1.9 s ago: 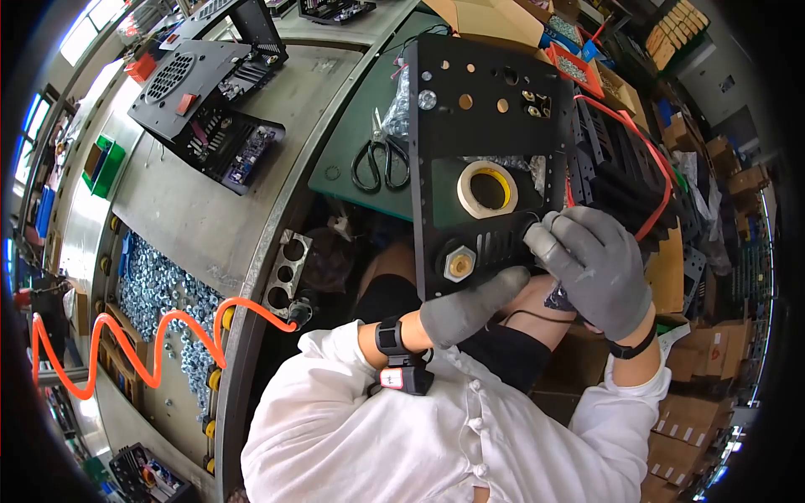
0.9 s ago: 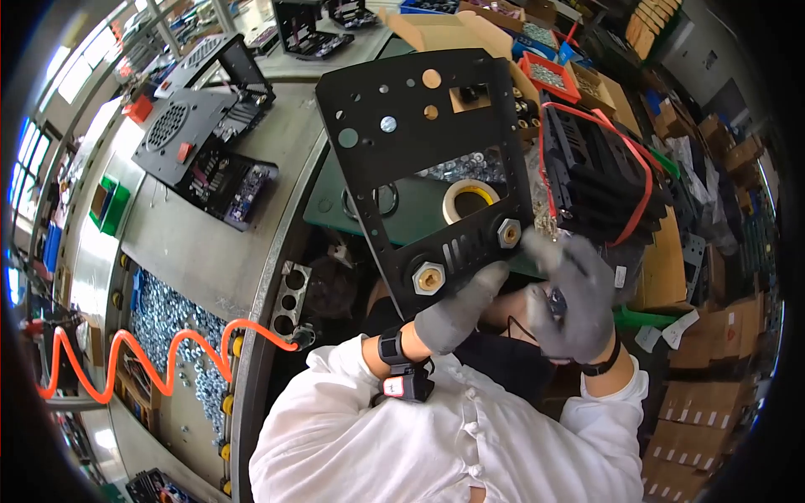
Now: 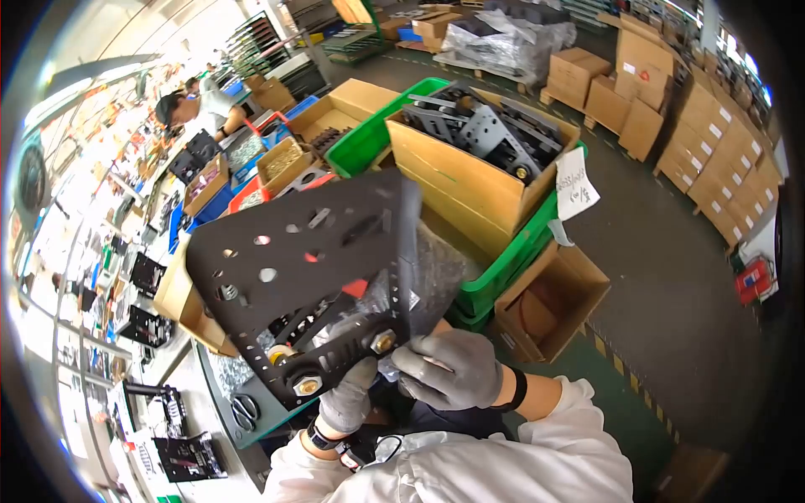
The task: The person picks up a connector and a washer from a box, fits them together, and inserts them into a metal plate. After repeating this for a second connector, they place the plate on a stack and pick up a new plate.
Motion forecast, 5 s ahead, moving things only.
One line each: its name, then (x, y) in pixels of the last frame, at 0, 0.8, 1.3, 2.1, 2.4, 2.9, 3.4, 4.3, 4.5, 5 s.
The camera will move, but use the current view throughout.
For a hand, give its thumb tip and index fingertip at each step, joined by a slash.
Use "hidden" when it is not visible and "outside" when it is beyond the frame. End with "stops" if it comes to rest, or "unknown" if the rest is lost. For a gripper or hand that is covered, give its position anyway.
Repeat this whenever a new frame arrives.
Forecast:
black perforated metal plate: (308, 277) (513, 177) (495, 128) (479, 146) stops
black perforated metal plate: hidden hidden hidden (207, 311) (214, 308) (235, 332) (253, 328) (268, 386) (284, 374) (273, 374)
brass connector with hex nut: (382, 341) (499, 190) (537, 134) (484, 183) (484, 183) (484, 183) (484, 183) (484, 183) (484, 183) hidden
left hand: (374, 358)/(362, 323) (404, 362)/(404, 346) (368, 383)/(369, 368) (236, 402)/(237, 391) (243, 405)/(247, 394) (250, 362)/(207, 344) (234, 338)/(224, 314) (274, 401)/(270, 386) (282, 395)/(271, 386) (276, 400)/(265, 390)
right hand: (401, 378)/(392, 352) (552, 220)/(531, 197) (542, 133)/(542, 125) (234, 364)/(211, 350) (242, 334)/(233, 324) (292, 370)/(275, 378) (301, 340)/(295, 359) (302, 400)/(283, 399) (218, 385)/(202, 365) (210, 315)/(213, 299)

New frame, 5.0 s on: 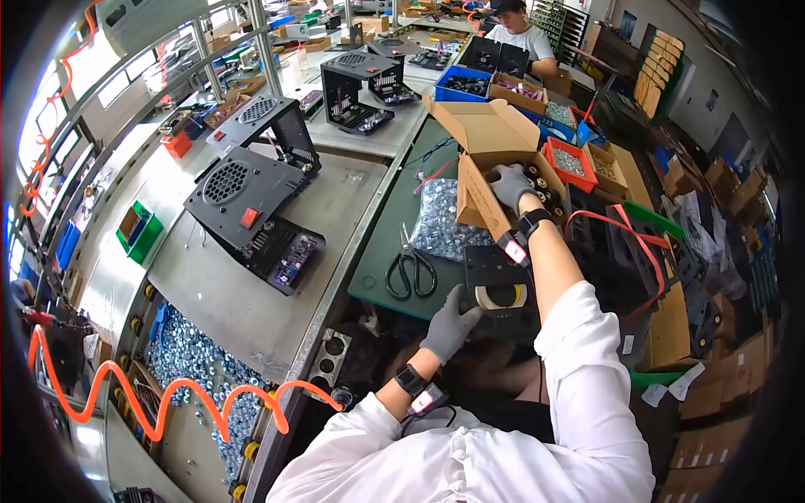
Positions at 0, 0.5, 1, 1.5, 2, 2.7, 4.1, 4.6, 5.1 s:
black and brass connector: hidden (484, 296) (506, 301) (525, 324) (537, 318) (507, 310) (493, 303) (501, 312) (482, 323)
silver hex nut with black washer: hidden hidden (506, 301) (525, 324) (536, 319) (509, 308) (495, 302) (507, 311) (489, 320)
left hand: (479, 309)/(456, 285) (477, 312)/(460, 289) (496, 314)/(479, 286) (518, 327)/(512, 295) (521, 342)/(536, 318) (504, 328)/(500, 310) (468, 303)/(491, 299) (474, 310)/(498, 307) (458, 317)/(480, 318)
right hand: (485, 184)/(494, 176) (482, 305)/(481, 289) (498, 311)/(505, 271) (513, 336)/(533, 296) (529, 331)/(544, 294) (518, 297)/(511, 297) (511, 305)/(521, 284) (507, 318)/(512, 304) (482, 342)/(489, 322)

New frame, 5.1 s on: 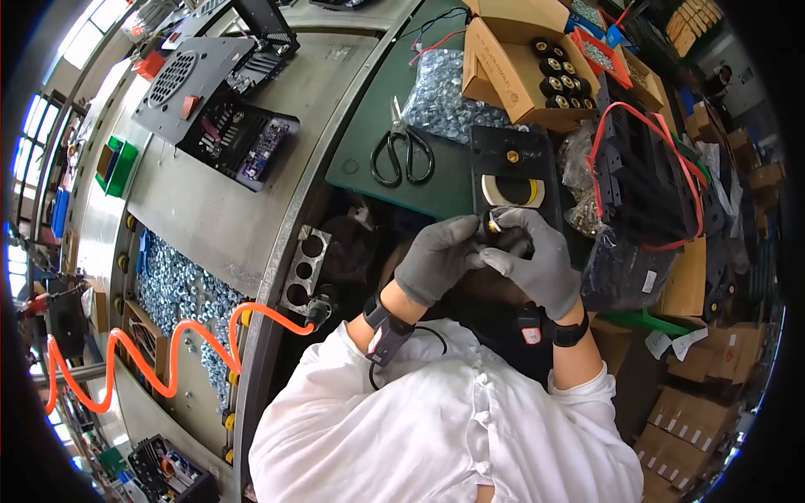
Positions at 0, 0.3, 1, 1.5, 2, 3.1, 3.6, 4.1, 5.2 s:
black and brass connector: (489, 225) (454, 231) (503, 234) (500, 235) (497, 237) (495, 231) (496, 217) stops
black and brass connector: (513, 157) (513, 157) (513, 157) (513, 157) (513, 157) (513, 157) (539, 167) (552, 199) (560, 222)
silver hex nut with black washer: (499, 223) (515, 208) (516, 225) (502, 235) (496, 235) (495, 231) (496, 217) stops
silver hex nut with black washer: hidden hidden hidden hidden hidden hidden hidden (546, 196) (553, 218)
left hand: (459, 214)/(488, 217) (438, 230)/(456, 227) (478, 233)/(507, 230) (478, 239)/(504, 237) (475, 239)/(503, 236) (471, 232)/(499, 226) (457, 215)/(487, 212) (470, 221)/(456, 183) (541, 233)/(536, 221)
right hand: (488, 251)/(499, 224) (514, 224)/(519, 209) (518, 236)/(522, 225) (504, 250)/(512, 235) (502, 247)/(503, 226) (535, 257)/(517, 246) (530, 175)/(544, 152) (543, 210)/(560, 170) (563, 227)/(567, 211)

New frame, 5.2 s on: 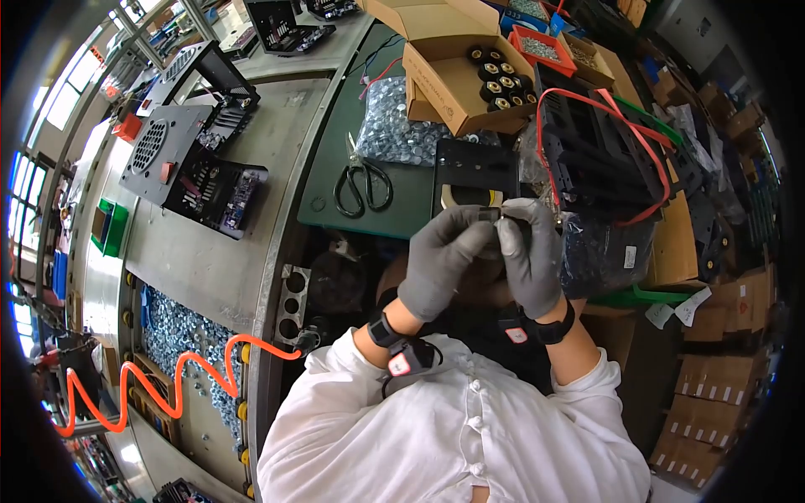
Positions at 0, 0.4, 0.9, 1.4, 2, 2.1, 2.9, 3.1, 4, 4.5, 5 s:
black perforated metal plate: (475, 189) (475, 189) (475, 189) (475, 189) (475, 189) (475, 189) (475, 189) (466, 220) (445, 219) (431, 203) (429, 196)
black and brass connector: (448, 227) (448, 227) (448, 227) (448, 227) (448, 227) (448, 227) (448, 227) (438, 256) (417, 273) (405, 279) (412, 283)
black and brass connector: (491, 219) (483, 220) (479, 219) (484, 229) (487, 264) (486, 262) (482, 262) (498, 260) (490, 263) (488, 251) (489, 237)
silver hex nut with black washer: (448, 227) (448, 227) (448, 227) (448, 227) (448, 227) (448, 227) (448, 227) (438, 256) (417, 273) (405, 279) (412, 283)
silver hex nut with black washer: (496, 216) (488, 219) (484, 218) (488, 228) (496, 262) (495, 260) (497, 259) (502, 281) (490, 263) (480, 252) (488, 237)
left hand: (486, 233)/(484, 223) (451, 211)/(480, 211) (445, 213)/(477, 211) (451, 223)/(481, 220) (470, 261)/(492, 264) (472, 257)/(495, 258) (470, 260)/(486, 256) (501, 280)/(506, 267) (484, 300)/(488, 284) (476, 293)/(488, 277) (484, 273)/(493, 253)
right hand: (504, 222)/(505, 207) (481, 225)/(495, 183) (499, 224)/(514, 195) (504, 236)/(508, 221) (491, 280)/(506, 260) (487, 279)/(501, 258) (493, 276)/(500, 258) (497, 300)/(504, 282) (494, 276)/(499, 257) (487, 267)/(484, 245) (485, 255)/(495, 223)

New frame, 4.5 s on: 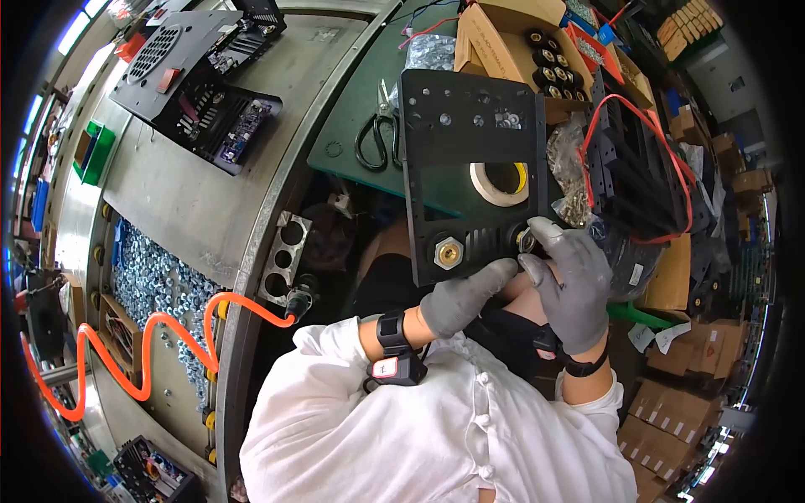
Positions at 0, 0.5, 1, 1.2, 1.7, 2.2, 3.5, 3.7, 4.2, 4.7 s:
black perforated metal plate: (474, 174) (478, 166) (489, 162) (486, 163) (485, 162) (498, 159) (500, 143) (627, 170) (728, 285) (707, 272)
black and brass connector: (448, 254) (467, 261) (465, 252) (468, 264) (466, 261) (462, 241) (484, 258) (610, 269) (745, 299) (718, 285)
black and brass connector: (523, 239) (538, 226) (542, 229) (544, 229) (547, 230) (544, 234) (547, 227) (634, 265) (718, 313) (713, 301)
silver hex nut with black washer: (448, 254) (467, 261) (465, 252) (468, 264) (466, 261) (462, 241) (484, 258) (610, 269) (745, 299) (718, 285)
silver hex nut with black washer: (527, 239) (541, 226) (544, 230) (545, 230) (549, 231) (548, 235) (547, 227) (634, 265) (718, 313) (713, 301)
left hand: (504, 281)/(518, 266) (523, 262)/(536, 243) (518, 266)/(530, 252) (526, 271)/(538, 250) (530, 267)/(543, 244) (524, 273)/(538, 251) (529, 260)/(539, 240) (591, 286)/(601, 283) (617, 319)/(619, 295) (598, 312)/(602, 291)
right hand: (530, 257)/(535, 234) (535, 244)/(551, 213) (537, 252)/(553, 219) (549, 233)/(566, 228) (545, 250)/(559, 210) (552, 255)/(550, 220) (584, 301)/(576, 280) (605, 291)/(639, 254) (726, 316)/(723, 301) (693, 296)/(707, 303)

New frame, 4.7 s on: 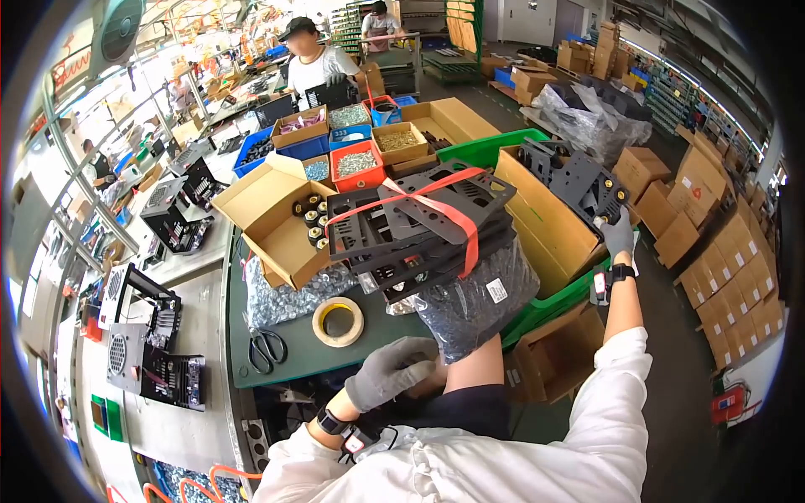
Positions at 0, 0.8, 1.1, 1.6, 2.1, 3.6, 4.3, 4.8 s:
black perforated metal plate: (421, 211) (420, 210) (405, 245) (329, 369) (332, 327) (310, 320) stops
black and brass connector: (620, 196) (591, 217) stops
silver hex nut with black washer: (620, 196) (591, 217) stops
left hand: (428, 369)/(433, 349) (390, 351)/(395, 333) (366, 324)/(381, 310) (285, 387)/(305, 371) (325, 363)/(310, 342) (312, 249)/(328, 229) (335, 306)/(340, 287) (307, 343)/(315, 312)
right hand: (599, 219)/(620, 203) (442, 240)/(437, 212) (408, 298)/(397, 287) (380, 352)/(364, 343) (368, 321)/(370, 290) (354, 355)/(346, 346) (368, 356)/(360, 348) (337, 364)/(334, 325)

